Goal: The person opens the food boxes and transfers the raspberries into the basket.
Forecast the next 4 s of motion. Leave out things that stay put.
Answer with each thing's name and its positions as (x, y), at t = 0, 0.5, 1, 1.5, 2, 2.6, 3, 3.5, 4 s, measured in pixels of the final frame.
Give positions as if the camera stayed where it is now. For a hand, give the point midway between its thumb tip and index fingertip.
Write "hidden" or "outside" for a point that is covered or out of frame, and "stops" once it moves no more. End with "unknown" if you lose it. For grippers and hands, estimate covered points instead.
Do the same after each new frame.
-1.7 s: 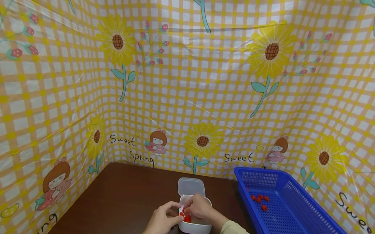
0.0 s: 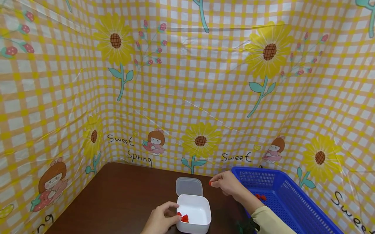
red raspberry: (210, 183) (226, 177) (243, 179) (252, 185) (254, 190) hidden hidden hidden hidden
right hand: (220, 182) (236, 176) (253, 178) (261, 184) (263, 189) (255, 181) (243, 177) (226, 182) (210, 196)

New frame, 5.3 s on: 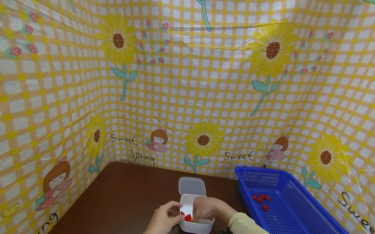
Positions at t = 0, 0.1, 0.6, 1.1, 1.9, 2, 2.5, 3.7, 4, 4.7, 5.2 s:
right hand: (207, 219) (207, 218) (205, 217) (202, 214) (202, 217) (203, 216) (203, 211) (200, 209) (199, 209) (201, 207) (203, 204)

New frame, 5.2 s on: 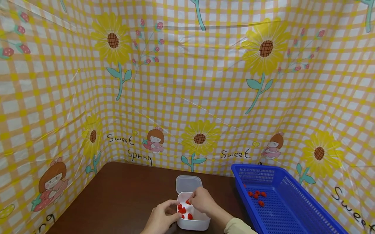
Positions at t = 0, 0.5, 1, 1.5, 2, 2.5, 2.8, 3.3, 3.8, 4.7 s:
red raspberry: (188, 201) (196, 192) (206, 183) (225, 175) (240, 173) (253, 178) (257, 182) (261, 190) (264, 198) (264, 198)
right hand: (199, 201) (207, 191) (216, 182) (235, 173) (250, 172) (265, 178) (270, 181) unknown

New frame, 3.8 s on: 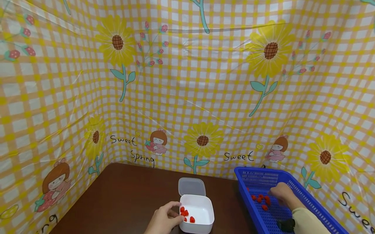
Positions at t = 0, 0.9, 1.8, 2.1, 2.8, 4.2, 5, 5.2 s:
right hand: (280, 192) (247, 178) (219, 185) (211, 189) (199, 198) (193, 208) stops

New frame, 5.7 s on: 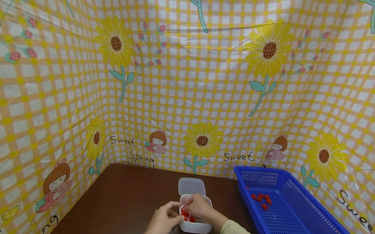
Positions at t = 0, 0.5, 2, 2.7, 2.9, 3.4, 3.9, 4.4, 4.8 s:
red raspberry: (183, 210) (186, 206) (221, 181) (244, 177) (249, 179) (259, 185) (260, 195) stops
right hand: (194, 211) (196, 207) (230, 180) (254, 175) (259, 178) (269, 186) (273, 190) (264, 185) (251, 178)

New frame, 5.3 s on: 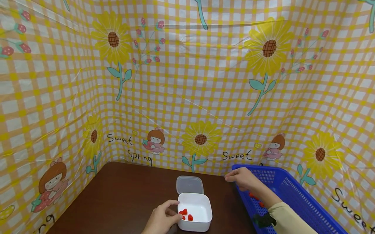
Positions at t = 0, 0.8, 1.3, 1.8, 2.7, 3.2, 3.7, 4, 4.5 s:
right hand: (234, 177) (213, 187) (202, 193) (195, 200) (192, 208) (194, 211) (194, 209) (198, 207) (195, 209)

